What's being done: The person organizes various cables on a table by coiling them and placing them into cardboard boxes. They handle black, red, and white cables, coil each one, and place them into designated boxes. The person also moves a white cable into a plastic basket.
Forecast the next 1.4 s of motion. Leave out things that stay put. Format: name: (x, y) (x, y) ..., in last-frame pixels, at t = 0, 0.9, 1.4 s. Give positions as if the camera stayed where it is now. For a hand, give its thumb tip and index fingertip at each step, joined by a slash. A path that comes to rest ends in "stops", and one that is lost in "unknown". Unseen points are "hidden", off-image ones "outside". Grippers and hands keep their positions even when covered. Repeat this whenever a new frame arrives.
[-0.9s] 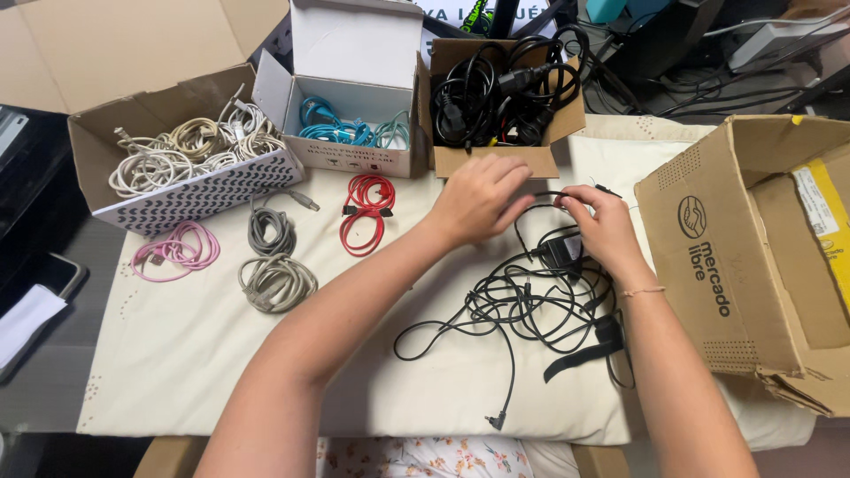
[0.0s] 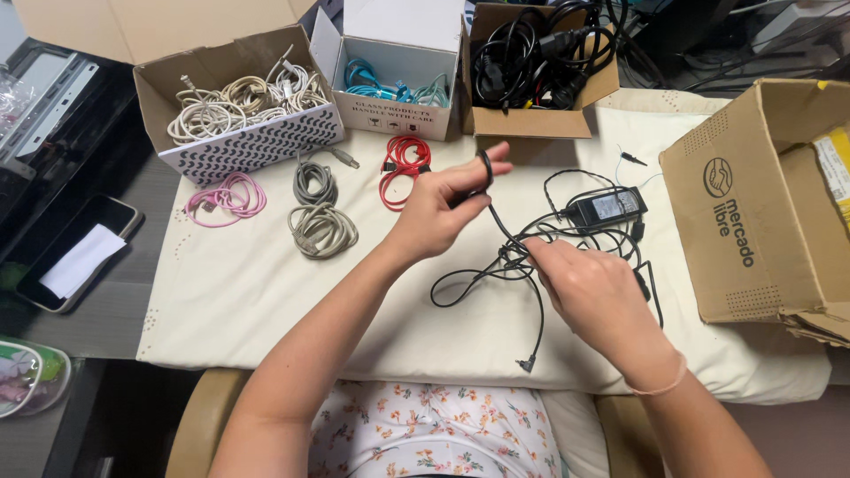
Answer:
black cable: (497, 215) (506, 267) (496, 268)
left hand: (493, 199)/(511, 165) (514, 248)/(503, 280) (515, 251)/(511, 281)
right hand: (541, 257)/(533, 252) (540, 238)/(540, 217) (523, 251)/(515, 239)

